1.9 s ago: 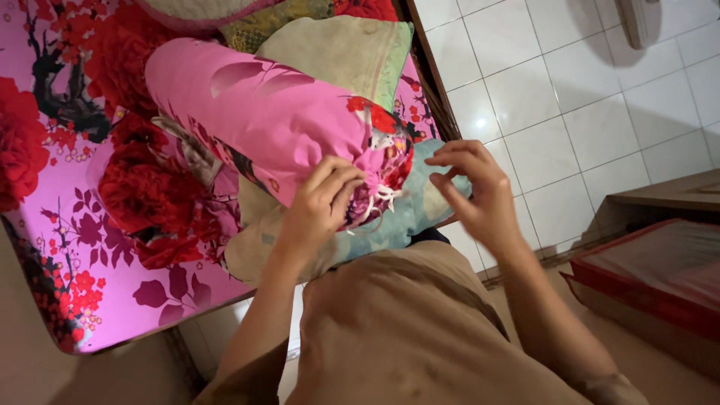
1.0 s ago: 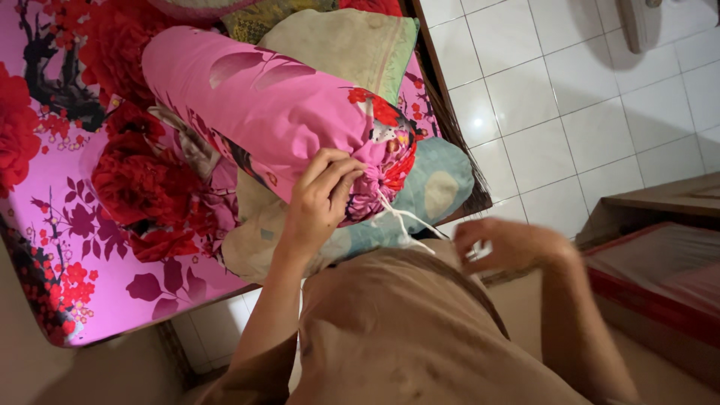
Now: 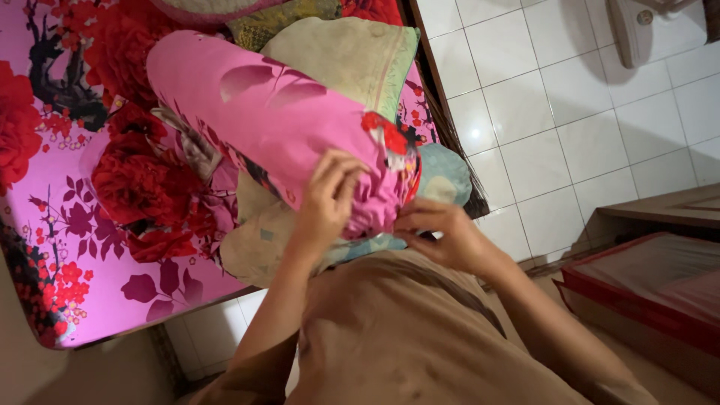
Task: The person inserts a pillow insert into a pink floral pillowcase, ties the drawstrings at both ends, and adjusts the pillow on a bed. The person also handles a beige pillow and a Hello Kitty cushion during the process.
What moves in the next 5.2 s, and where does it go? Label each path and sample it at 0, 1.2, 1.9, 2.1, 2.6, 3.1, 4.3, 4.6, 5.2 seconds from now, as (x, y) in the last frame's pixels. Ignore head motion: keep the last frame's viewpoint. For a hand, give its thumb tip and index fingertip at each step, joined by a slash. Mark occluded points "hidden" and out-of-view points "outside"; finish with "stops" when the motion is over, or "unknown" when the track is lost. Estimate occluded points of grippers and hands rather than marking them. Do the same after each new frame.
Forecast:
bolster pillow in pink floral case: (281, 121) (278, 126) (300, 122) (299, 123) (295, 126) stops
left hand: (364, 169)/(367, 166) (392, 227)/(389, 216) (310, 217)/(314, 212) (318, 222)/(327, 213) (420, 250)/(422, 218) (385, 281)/(382, 282) (304, 209)/(306, 172) (336, 224)/(358, 212) (350, 243)/(351, 195)
right hand: (400, 239)/(394, 229) (405, 226)/(404, 215) (447, 173)/(461, 162) (456, 172)/(465, 161) (458, 146)/(469, 138) (453, 122)/(469, 119) (456, 212)/(462, 185) (442, 199)/(448, 168) (445, 170)/(452, 142)

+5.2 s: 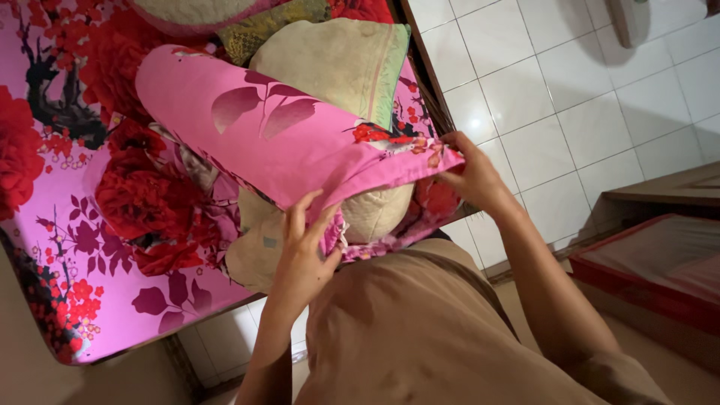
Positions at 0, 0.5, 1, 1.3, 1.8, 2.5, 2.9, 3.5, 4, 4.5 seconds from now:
bolster pillow in pink floral case: (279, 137) (272, 136) (266, 138) (264, 139) (276, 151) (270, 141) (223, 147) (89, 14) (269, 121) (260, 134)
left hand: (341, 251)/(339, 203) (340, 238)/(328, 226) (335, 250)/(333, 247) (358, 254)/(346, 257) (347, 260)/(339, 248) (253, 182)/(275, 169) (223, 167)/(240, 151) (104, 150)/(61, 121) (317, 188)/(275, 129) (234, 174)/(256, 152)
right hand: (435, 171)/(440, 143) (396, 194)/(403, 164) (373, 160)/(371, 157) (367, 142)/(374, 134) (413, 193)/(417, 143) (351, 120)/(349, 130) (314, 169)/(290, 115) outside (379, 88)/(364, 92) (378, 130)/(348, 137)

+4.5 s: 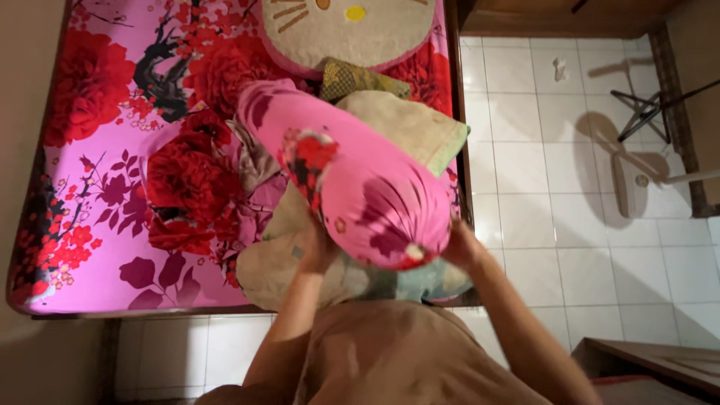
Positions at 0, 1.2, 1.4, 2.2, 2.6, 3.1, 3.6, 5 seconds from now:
bolster pillow in pink floral case: (349, 174) (357, 150) (354, 154) (369, 149) (354, 140) (353, 142) (360, 140) (378, 147)
left hand: (314, 199)/(333, 187) (348, 164)/(315, 149) (432, 209)/(416, 180) (431, 206)/(420, 169) (401, 213)/(401, 199) (400, 197)/(404, 187) (427, 194)/(434, 184) (436, 218)/(440, 211)
right hand: (455, 209)/(419, 204) (466, 163)/(456, 178) (469, 195)/(462, 187) (447, 255)/(443, 238) (417, 238)/(409, 211) (415, 199)/(430, 175) (440, 185)/(453, 167) (457, 228)/(461, 215)

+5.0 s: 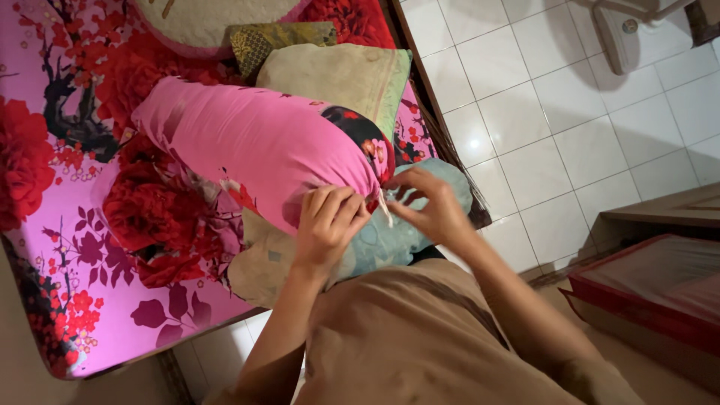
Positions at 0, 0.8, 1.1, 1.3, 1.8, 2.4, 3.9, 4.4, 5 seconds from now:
bolster pillow in pink floral case: (270, 149) (252, 146) (256, 151) (267, 156) (254, 170) (194, 196) (229, 173) (233, 171) (241, 166)
left hand: (361, 202)/(359, 196) (320, 196)/(316, 192) (339, 220)/(347, 196) (360, 228)/(367, 204) (322, 254)/(334, 239) (261, 268)/(255, 267) (319, 241)/(319, 226) (323, 242)/(324, 224) (331, 239)/(332, 219)
right hand: (390, 201)/(391, 186) (389, 206)/(377, 198) (361, 216)/(360, 192) (380, 204)/(377, 201) (382, 210)/(381, 207) (292, 206)/(294, 201) (349, 228)/(344, 221) (344, 226)/(343, 220) (370, 219)/(369, 212)

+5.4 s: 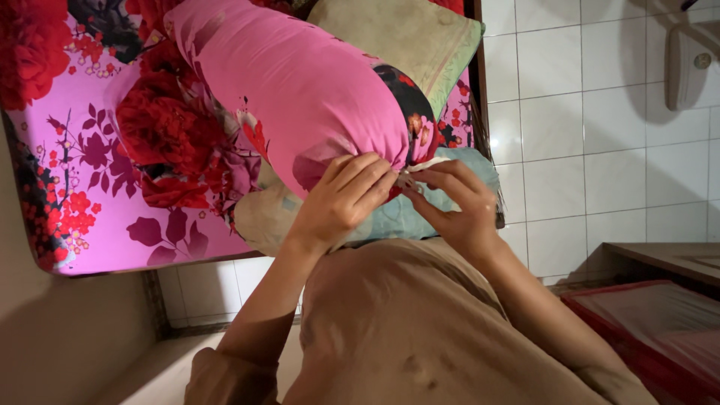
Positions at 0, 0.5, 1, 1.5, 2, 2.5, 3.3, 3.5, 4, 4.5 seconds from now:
bolster pillow in pink floral case: (306, 90) (306, 88) (303, 92) (305, 91) (305, 93) (308, 93) (311, 92) (327, 105) (330, 111) (323, 104)
left hand: (385, 193)/(392, 172) (382, 195)/(391, 174) (383, 196)/(392, 176) (385, 197)/(393, 177) (388, 197)/(397, 182) (389, 198)/(400, 179) (390, 199)/(400, 182) (357, 154)/(363, 144) (415, 218)/(427, 200) (420, 217)/(424, 197)
right hand: (412, 189)/(417, 175) (424, 198)/(420, 192) (415, 204)/(422, 198) (423, 200)/(433, 199) (420, 206)/(424, 195) (442, 211)/(444, 211) (463, 261)/(468, 259) (478, 296)/(498, 295) (524, 287)/(519, 290) (436, 204)/(445, 189)

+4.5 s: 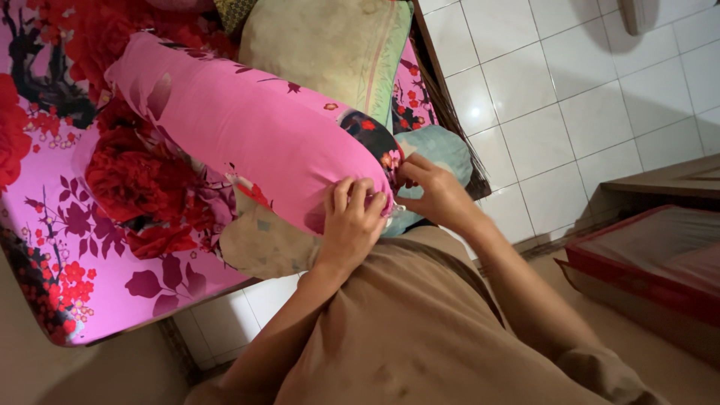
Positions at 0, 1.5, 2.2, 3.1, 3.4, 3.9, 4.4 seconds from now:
bolster pillow in pink floral case: (259, 129) (271, 132) (259, 128) (268, 135) (267, 141) (259, 138) (244, 129)
left hand: (384, 215)/(381, 195) (384, 212)/(394, 188) (362, 239)/(332, 253) (336, 269)/(324, 278) (324, 289)/(313, 302) (341, 248)/(328, 225) (307, 161)/(301, 181)
right hand: (397, 198)/(401, 182) (414, 185)/(414, 181) (407, 188)/(406, 186) (430, 183)/(436, 193) (443, 142)/(455, 140) (425, 158)/(406, 138) (381, 116)/(391, 131)

